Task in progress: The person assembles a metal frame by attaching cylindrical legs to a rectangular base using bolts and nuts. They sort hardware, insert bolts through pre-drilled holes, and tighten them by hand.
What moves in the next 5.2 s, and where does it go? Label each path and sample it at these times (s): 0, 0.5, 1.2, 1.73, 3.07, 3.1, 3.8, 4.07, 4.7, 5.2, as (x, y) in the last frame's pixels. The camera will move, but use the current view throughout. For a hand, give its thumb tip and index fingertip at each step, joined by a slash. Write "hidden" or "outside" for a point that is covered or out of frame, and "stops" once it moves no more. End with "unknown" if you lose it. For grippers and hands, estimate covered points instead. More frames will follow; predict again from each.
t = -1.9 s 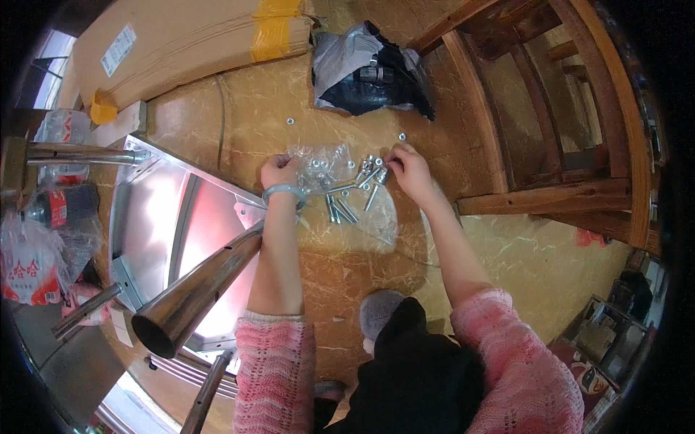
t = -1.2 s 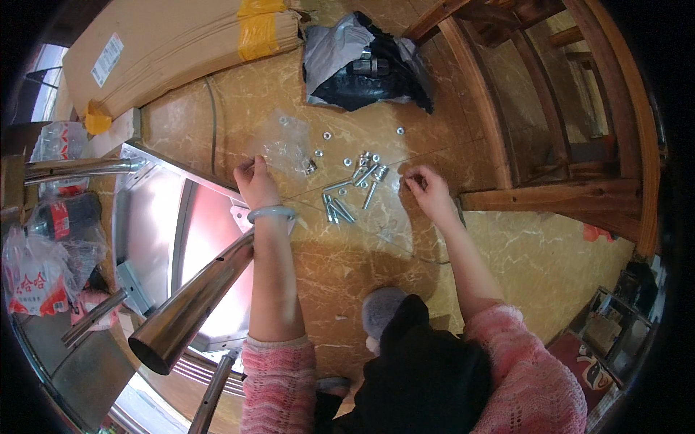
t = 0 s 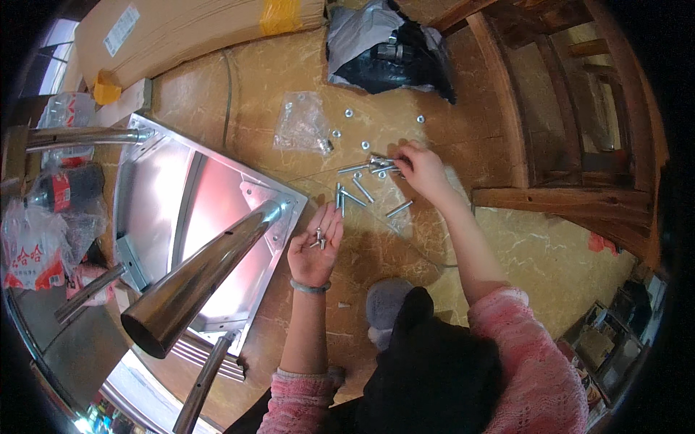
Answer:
handful of short silver bolts: (318, 239) (322, 242) (353, 241) (345, 223) (337, 227) (337, 228) (356, 233) (361, 239) (363, 240) (350, 238)
small metal hex key: (354, 168) (396, 196) (392, 173) stops
left hand: (305, 234)/(324, 207) (312, 233)/(322, 227) (343, 229)/(357, 220) (330, 208)/(344, 207) (313, 214)/(337, 193) (313, 215)/(337, 193) (330, 218)/(364, 198) (335, 219)/(373, 204) (342, 226)/(368, 216) (340, 257)/(357, 206)
right hand: (399, 163)/(400, 158) (415, 195)/(417, 190) (381, 202)/(385, 193) (370, 184)/(371, 171) (352, 205)/(349, 198) (360, 208)/(357, 200) (363, 237)/(356, 227) (368, 239)/(360, 233) (377, 229)/(365, 218) (391, 240)/(387, 232)

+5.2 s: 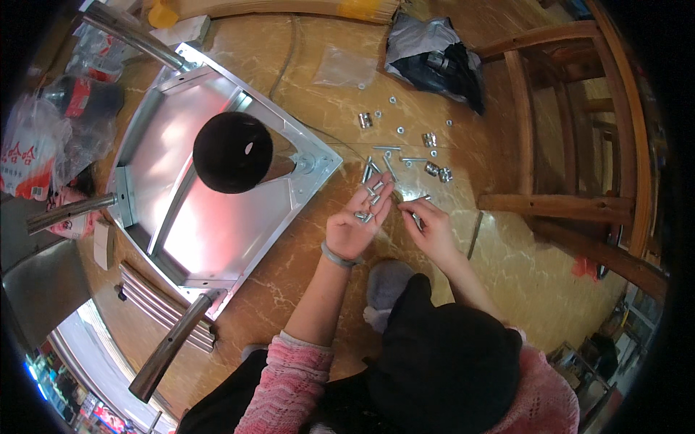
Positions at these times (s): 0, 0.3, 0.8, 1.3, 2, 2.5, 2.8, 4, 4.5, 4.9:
black and gray plastic mailer bag: (434, 59) (434, 59) (434, 59) (434, 59) (426, 60) (415, 82) (416, 76) (443, 27) stops
handful of short silver bolts: (369, 204) (363, 206) (324, 222) (296, 237) (312, 249) (319, 244) (326, 244) (323, 249) (341, 273) hidden
left hand: (359, 219)/(380, 178) (353, 221)/(373, 180) (315, 231)/(331, 196) (284, 241)/(300, 213) (298, 247)/(318, 228) (303, 243)/(324, 225) (309, 241)/(332, 224) (308, 246)/(329, 230) (336, 267)/(352, 268) (257, 357)/(259, 370)
right hand: (407, 215)/(404, 207) (409, 227)/(404, 216) (415, 231)/(418, 218) (410, 239)/(414, 234) (466, 63)/(470, 63) (439, 56)/(441, 45) (432, 18)/(433, 13) (439, 181)/(448, 169) (399, 179)/(403, 155) (323, 151)/(317, 123)

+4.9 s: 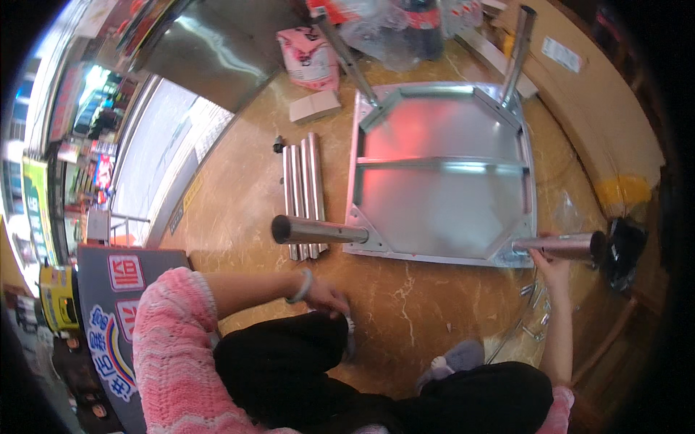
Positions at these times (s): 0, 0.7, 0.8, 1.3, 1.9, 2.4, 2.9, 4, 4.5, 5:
handful of short silver bolts: hidden hidden hidden hidden hidden hidden hidden (433, 257) (439, 281) (473, 300)
left hand: (349, 310)/(331, 318) (329, 245)/(334, 245) (333, 245)/(338, 245) (349, 251)/(345, 262) (344, 256)/(346, 260) (332, 270)/(332, 275) (338, 286)/(340, 289) (430, 227)/(457, 249) (452, 259)/(461, 277) (485, 288)/(490, 297)
right hand: (533, 253)/(543, 236) (534, 247)/(540, 240) (533, 248)/(540, 242) (534, 252)/(544, 240) (535, 264)/(535, 265) (538, 278)/(534, 282) (541, 278)/(536, 280) (449, 269)/(455, 258) (456, 283)/(462, 279) (483, 298)/(490, 294)

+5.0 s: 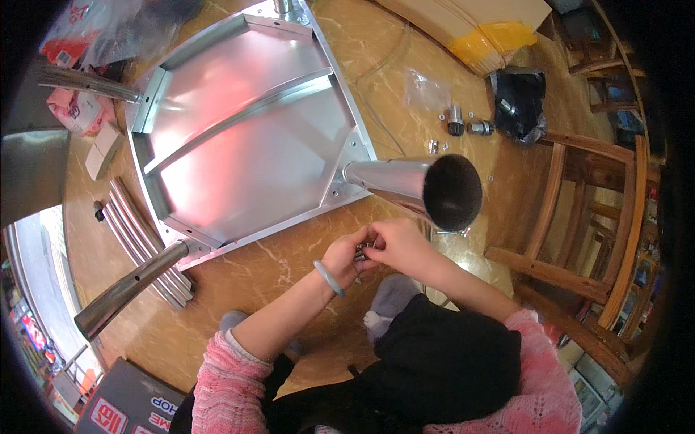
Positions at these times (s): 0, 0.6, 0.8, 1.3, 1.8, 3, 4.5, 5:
short silver bolt: hidden (408, 166) (372, 139) (354, 142) stops
left hand: (367, 233)/(378, 238) (344, 207)/(341, 201) (347, 202)/(333, 166) (349, 205)/(344, 161) (352, 204)/(345, 163) (371, 219)/(385, 229) (346, 199)/(341, 175) (348, 193)/(341, 173)
right hand: (369, 250)/(375, 240) (410, 172)/(413, 167) (382, 148)/(383, 141) (367, 151)/(364, 141) (363, 153)/(365, 145) (380, 233)/(378, 214) (389, 175)/(384, 160) (373, 186)/(375, 175)

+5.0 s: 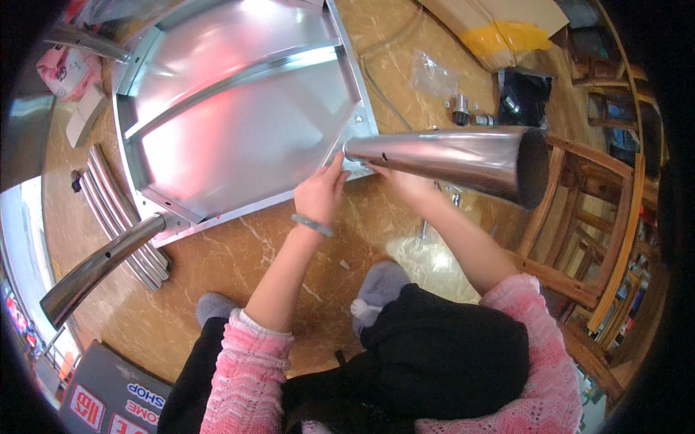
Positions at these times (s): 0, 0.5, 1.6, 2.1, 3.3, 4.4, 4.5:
left hand: (345, 172)/(340, 149) (333, 181)/(363, 199) (312, 198)/(320, 194) (207, 241)/(236, 258) (195, 251)/(199, 255) (191, 247)/(195, 237) (190, 247)/(195, 236)
right hand: (373, 166)/(374, 156) (347, 223)/(346, 213) (337, 173)/(332, 162) (224, 293)/(221, 277) (199, 218)/(196, 212) (195, 223)/(194, 213) (192, 227)/(191, 216)

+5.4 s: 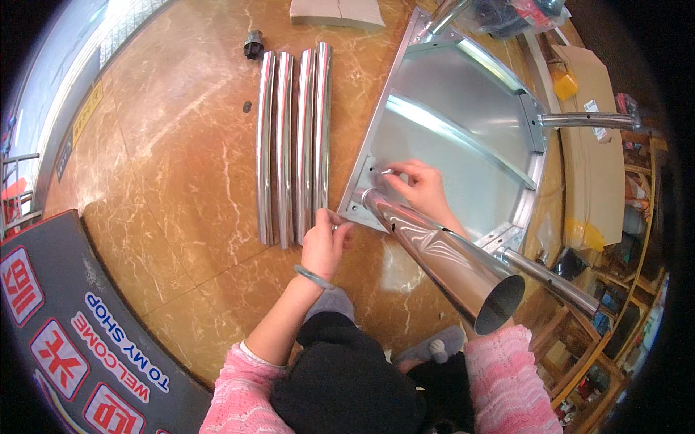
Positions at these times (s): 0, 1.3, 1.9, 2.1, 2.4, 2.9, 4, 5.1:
small metal hex key: hidden hidden (470, 302) (506, 321) (485, 315) (488, 290) hidden hidden
left hand: (340, 226)/(336, 224) (354, 213)/(354, 206) (365, 256)/(368, 245) (418, 315)/(434, 308) (470, 311)/(468, 298) (490, 280)/(479, 283) (496, 269)/(502, 260) (499, 268)/(499, 264)
right hand: (392, 179)/(391, 168) (431, 220)/(422, 207) (467, 304)/(456, 287) (511, 313)/(497, 298) (484, 321)/(488, 289) (491, 299)/(488, 296) (509, 263)/(508, 261) (504, 275)/(504, 270)

